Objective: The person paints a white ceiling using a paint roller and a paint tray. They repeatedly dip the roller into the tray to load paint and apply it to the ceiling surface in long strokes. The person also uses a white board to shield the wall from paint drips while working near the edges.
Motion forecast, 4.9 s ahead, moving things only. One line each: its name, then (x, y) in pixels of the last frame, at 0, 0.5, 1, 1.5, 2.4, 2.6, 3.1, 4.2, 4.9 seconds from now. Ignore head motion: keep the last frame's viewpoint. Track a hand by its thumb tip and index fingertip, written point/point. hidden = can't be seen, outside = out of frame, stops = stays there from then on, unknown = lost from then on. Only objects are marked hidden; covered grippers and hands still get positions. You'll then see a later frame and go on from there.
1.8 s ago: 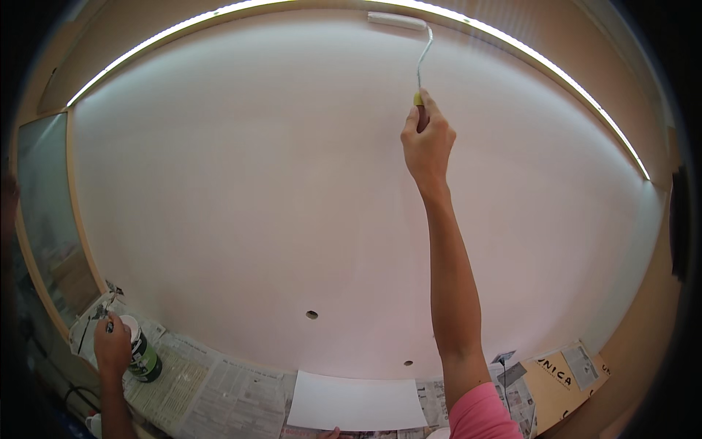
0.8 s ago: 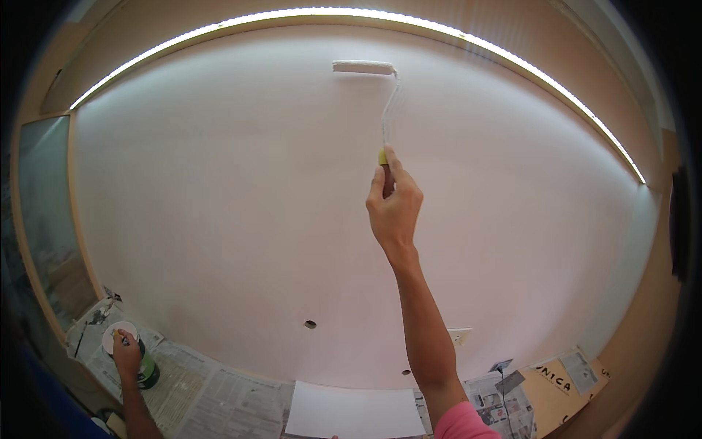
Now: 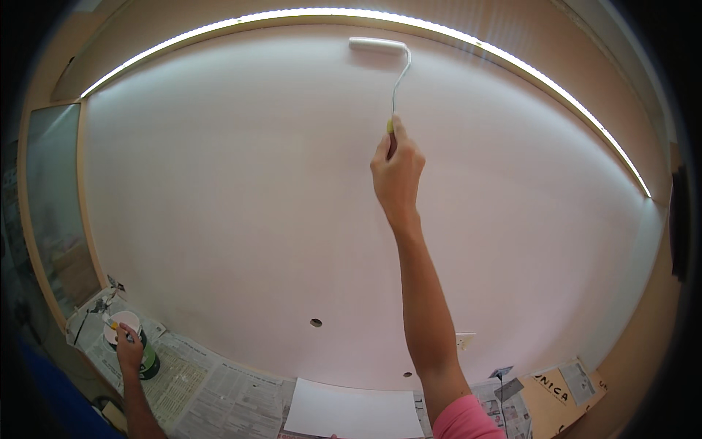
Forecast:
small paint roller with red and yellow handle: (395, 90) (421, 101) (478, 127) (468, 180) (431, 304) (418, 335) (398, 372) outside outside
left hand: (127, 335)/(119, 325) (130, 368)/(118, 357) (330, 437)/outside (329, 436)/outside (327, 438)/outside (326, 436)/outside (327, 435)/outside (323, 433)/outside outside
right hand: (388, 138)/(396, 117) (415, 153)/(421, 134) (477, 171)/(481, 155) (464, 228)/(472, 207) (418, 349)/(431, 328) (406, 374)/(418, 357) (387, 409)/(396, 393) outside outside

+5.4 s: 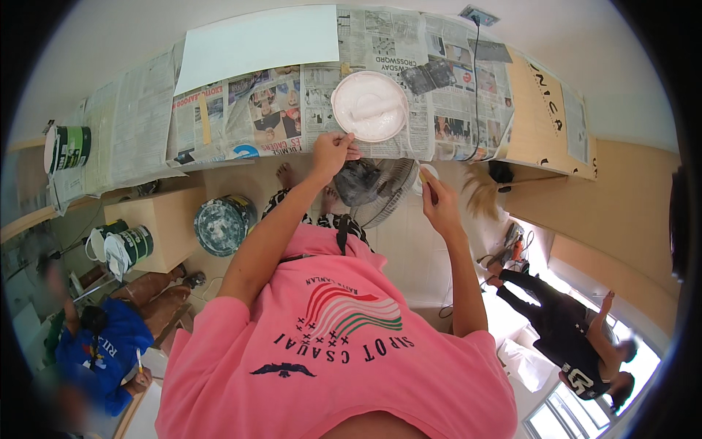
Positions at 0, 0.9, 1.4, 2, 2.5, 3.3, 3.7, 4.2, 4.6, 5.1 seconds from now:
small paint roller with red and yellow handle: (406, 143) (410, 142) (414, 112) (83, 82) (50, 140) (48, 144) (45, 146) (28, 147) (27, 154) (49, 103)
round paint-covered bucket lid: (370, 106) (367, 107) (376, 103) (145, 140) (79, 176) (56, 182) (49, 187) (42, 180) (31, 167) (39, 123)
left hand: (352, 133)/(355, 143) (334, 127)/(339, 130) (357, 113)/(354, 114) (151, 157)/(152, 152) (102, 190)/(103, 187) (80, 195)/(80, 192) (72, 198)/(72, 195) (59, 187)/(61, 185) (47, 171)/(49, 169) (55, 140)/(58, 134)
right hand: (424, 187)/(421, 167) (430, 191)/(426, 173) (432, 167)/(430, 149) (120, 93)/(110, 77) (54, 128)/(56, 125) (49, 135)/(54, 132) (45, 134)/(51, 128) (28, 136)/(34, 128) (30, 143)/(32, 138) (66, 105)/(58, 98)

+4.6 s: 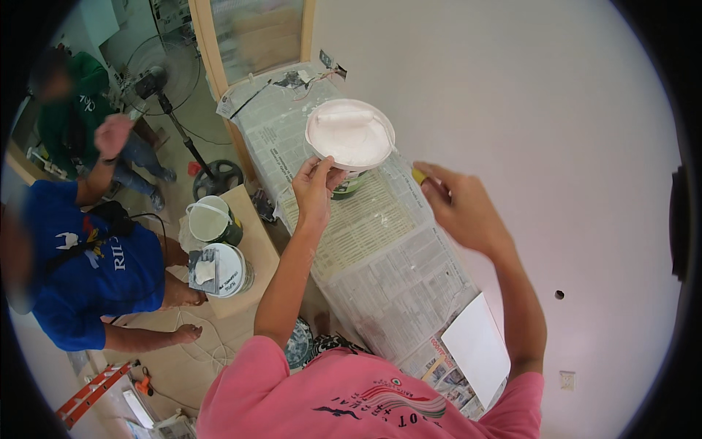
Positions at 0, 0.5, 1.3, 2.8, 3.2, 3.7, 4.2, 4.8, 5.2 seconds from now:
small paint roller with red and yellow handle: (395, 149) (484, 241) (508, 426) outside outside stops
round paint-covered bucket lid: (350, 134) (444, 199) (519, 390) outside stops
left hand: (329, 159)/(331, 159) (407, 220)/(408, 213) (497, 392)/(500, 385) outside outside outside outside stops
right hand: (432, 186)/(423, 164) (486, 311)/(494, 281) outside outside outside outside outside stops

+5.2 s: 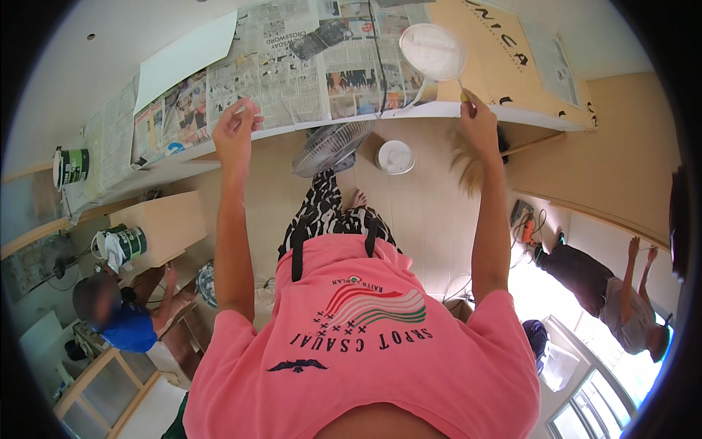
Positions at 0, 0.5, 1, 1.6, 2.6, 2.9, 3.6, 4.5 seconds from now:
small grey electric fan: (331, 148) (331, 148) (331, 148) (331, 148) (329, 177) (328, 176) (346, 204) (378, 240)
left hand: (250, 104)/(249, 99) (227, 132)/(226, 124) (258, 160)/(256, 154) (268, 163)/(264, 154) (343, 159)/(337, 154) (339, 166)/(336, 155) (352, 205)/(345, 203) (387, 244)/(378, 252)
right hand: (466, 106)/(466, 91) (465, 105)/(465, 90) (460, 105)/(461, 89) (460, 108)/(462, 92) (460, 112)/(471, 90) (461, 108)/(472, 87) (460, 95)/(476, 72) (457, 93)/(480, 73)

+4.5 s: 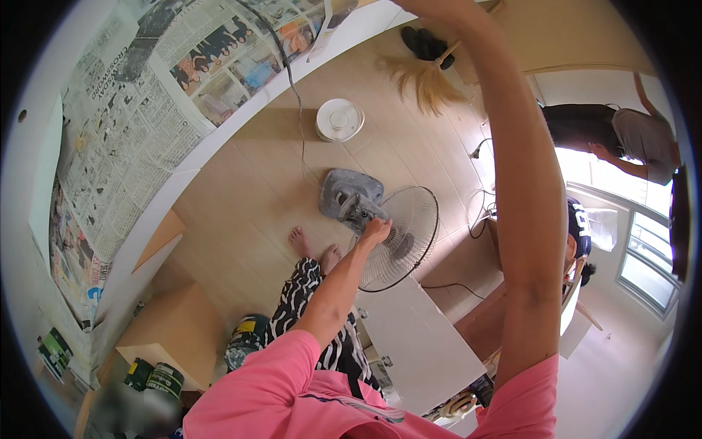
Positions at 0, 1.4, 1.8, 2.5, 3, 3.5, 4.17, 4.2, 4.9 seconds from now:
white rectangular board: (46, 181) (46, 181) (46, 181) (46, 192) (37, 199) (37, 182) (43, 181) (43, 182) (56, 166)
left hand: (390, 220)/(384, 234) (268, 251)/(268, 243) (154, 280)/(154, 272) (76, 205)/(83, 198) (69, 206)/(75, 197) (72, 191)/(81, 179) (83, 196)/(91, 184) (83, 196)/(91, 185) (91, 185)/(108, 172)
right hand: outside (402, 26)/outside (416, 48)/(414, 18) unknown

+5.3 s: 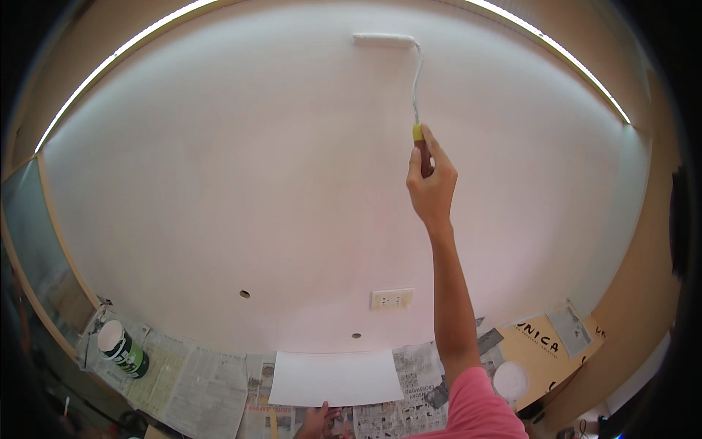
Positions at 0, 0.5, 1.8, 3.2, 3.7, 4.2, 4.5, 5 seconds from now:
small paint roller with red and yellow handle: (415, 93) (413, 219) (405, 268) (404, 246) (383, 284) (381, 235) (376, 282) (369, 278)
right hand: (418, 149)/(425, 124) (412, 275)/(420, 250) (401, 317)/(409, 297) (396, 299)/(406, 278) (380, 329)/(388, 310) (377, 291)/(385, 269) (373, 327)/(378, 307) (368, 321)/(374, 301)

